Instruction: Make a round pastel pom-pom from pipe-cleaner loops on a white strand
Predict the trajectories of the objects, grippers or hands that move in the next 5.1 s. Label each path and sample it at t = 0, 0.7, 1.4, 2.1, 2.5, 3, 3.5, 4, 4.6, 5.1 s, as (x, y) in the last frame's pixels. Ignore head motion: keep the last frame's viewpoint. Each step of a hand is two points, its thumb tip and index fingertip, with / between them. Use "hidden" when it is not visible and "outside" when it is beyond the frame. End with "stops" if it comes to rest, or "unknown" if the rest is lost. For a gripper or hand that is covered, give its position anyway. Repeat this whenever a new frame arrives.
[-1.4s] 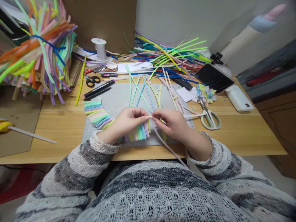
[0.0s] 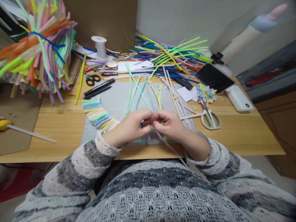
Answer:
pastel pipe-cleaner loops on white strand: (119, 129) (119, 130) (115, 125) (116, 126) (115, 126) (118, 127) (118, 128) (117, 127) (115, 126) (113, 126)
pale pink pipe cleaner: (168, 146) (163, 148) (166, 143) (168, 143) (167, 142) (164, 146) (165, 147) (164, 146) (163, 133) (168, 137)
folded white card: (185, 94) (185, 94) (185, 94) (184, 93) (191, 85) (162, 119) (162, 120) (159, 120) (153, 105) (155, 105)
left hand: (149, 125)/(151, 125) (151, 122)/(150, 121) (144, 113)/(143, 117) (144, 111)/(144, 110) (146, 111)/(146, 110) (149, 116)/(147, 115) (150, 117)/(148, 115) (149, 116)/(146, 118) (145, 106)/(141, 109) (144, 106)/(140, 109)
right hand: (154, 123)/(154, 124) (151, 120)/(153, 122) (173, 107)/(170, 103) (180, 99)/(188, 94) (195, 85)/(195, 77) (163, 117)/(159, 111) (163, 119)/(158, 113) (160, 117)/(155, 110) (151, 123)/(150, 123) (149, 123)/(151, 124)

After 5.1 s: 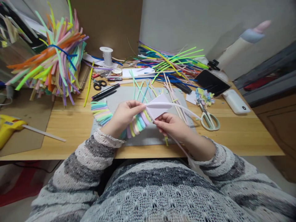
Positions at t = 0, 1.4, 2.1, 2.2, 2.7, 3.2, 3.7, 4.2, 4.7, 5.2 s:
pastel pipe-cleaner loops on white strand: (120, 125) (121, 126) (120, 125) (120, 125) (121, 125) (124, 130) (117, 125) stops
pale pink pipe cleaner: (170, 136) (164, 144) (166, 139) (167, 139) (167, 139) (158, 128) (150, 118) (147, 120) (146, 117) (144, 116)
folded white card: (159, 106) (162, 115) (159, 104) (157, 106) (159, 106) (157, 115) (155, 124) (150, 122) (151, 119) (153, 110)
left hand: (148, 107)/(144, 110) (151, 114)/(148, 115) (148, 106)/(143, 108) (148, 106)/(143, 108) (148, 107)/(144, 109) (153, 127)/(150, 127) (147, 121)/(145, 122) (144, 117)/(143, 119) (144, 114)/(142, 116) (145, 107)/(140, 111)
right hand: (153, 122)/(154, 124) (174, 101)/(174, 102) (152, 122)/(154, 125) stops

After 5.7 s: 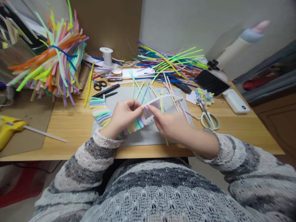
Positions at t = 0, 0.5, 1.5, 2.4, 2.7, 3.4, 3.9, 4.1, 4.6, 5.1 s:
pastel pipe-cleaner loops on white strand: (118, 124) (119, 124) (119, 124) (123, 129) (119, 126) (115, 123) stops
pale pink pipe cleaner: (144, 116) (147, 114) (145, 113) (148, 132) (147, 123) (145, 121) (148, 117) stops
folded white card: (154, 107) (156, 106) (154, 105) (161, 134) (155, 127) (152, 122) stops
left hand: (145, 108)/(142, 111) (146, 107)/(142, 110) (146, 105)/(141, 108) (148, 128)/(145, 129) (147, 123)/(145, 125) (144, 120)/(142, 122) (144, 119)/(142, 120) (147, 119)/(145, 117) (145, 120)/(146, 119) (144, 120)/(147, 119)
right hand: (157, 120)/(149, 106) (158, 120)/(146, 108) (158, 121)/(147, 112) (154, 126)/(157, 131) (149, 119)/(152, 122) (148, 123)/(148, 122) (151, 119)/(149, 120) (150, 120)/(147, 121) stops

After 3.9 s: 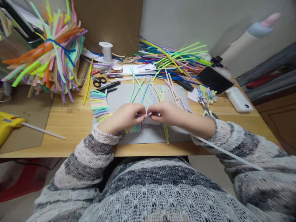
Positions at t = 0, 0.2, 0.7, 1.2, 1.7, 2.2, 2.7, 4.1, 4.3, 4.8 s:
left hand: (144, 117)/(142, 118) (147, 117)/(146, 115) (145, 117)/(146, 116) (144, 118)/(147, 117) (144, 119)/(146, 119) (145, 119)/(145, 118) (146, 117)/(145, 119) (151, 120)/(148, 117) (150, 120)/(148, 117) (150, 119)/(146, 120)
right hand: (151, 117)/(149, 118) (151, 118)/(148, 119) (151, 119)/(148, 119) (152, 119)/(146, 119) (152, 120)/(149, 121) (152, 119)/(149, 120) (150, 119)/(148, 120) (152, 119)/(154, 121) stops

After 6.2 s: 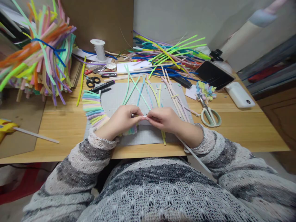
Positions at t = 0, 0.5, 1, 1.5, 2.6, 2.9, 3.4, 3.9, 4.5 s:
pastel pipe-cleaner loops on white strand: (109, 123) (112, 123) (112, 123) (112, 122) (113, 120) (113, 121) (113, 120) (114, 121) (117, 123)
pale pink pipe cleaner: (144, 117) (139, 115) (139, 113) (141, 112) (144, 111) (144, 112) (143, 112) (144, 113) (146, 112)
folded white card: hidden (146, 114) (150, 107) (160, 105) (162, 103) stops
left hand: (146, 118)/(142, 119) (141, 108)/(138, 109) (139, 106)/(136, 107) (139, 106)/(136, 106) (140, 103)/(136, 104) (140, 103)/(137, 105) (140, 103)/(137, 105) (144, 107)/(140, 108) (143, 111)/(142, 109)
right hand: (147, 120)/(149, 122) (149, 111)/(147, 111) (156, 103)/(155, 105) (160, 100)/(158, 95) (144, 118)/(139, 113) (143, 118)/(145, 123) (145, 117)/(147, 123) (143, 119)/(142, 122) (145, 115)/(146, 121)

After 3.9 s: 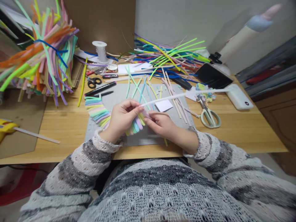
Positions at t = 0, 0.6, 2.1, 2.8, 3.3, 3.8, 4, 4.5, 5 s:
pastel pipe-cleaner loops on white strand: (116, 121) (118, 123) (121, 126) (121, 128) (119, 126) stops
pale pink pipe cleaner: (145, 114) (147, 112) (150, 124) (149, 130) (149, 123) (149, 120) stops
left hand: (145, 108)/(142, 109) (145, 112)/(143, 109) (148, 115)/(145, 115) (149, 122)/(147, 121) (150, 117)/(146, 120) (150, 115)/(146, 117) stops
right hand: (144, 120)/(144, 123) (146, 115)/(148, 122) (147, 118)/(149, 117) (152, 119)/(149, 120) (149, 119)/(148, 119) (150, 115)/(148, 115) stops

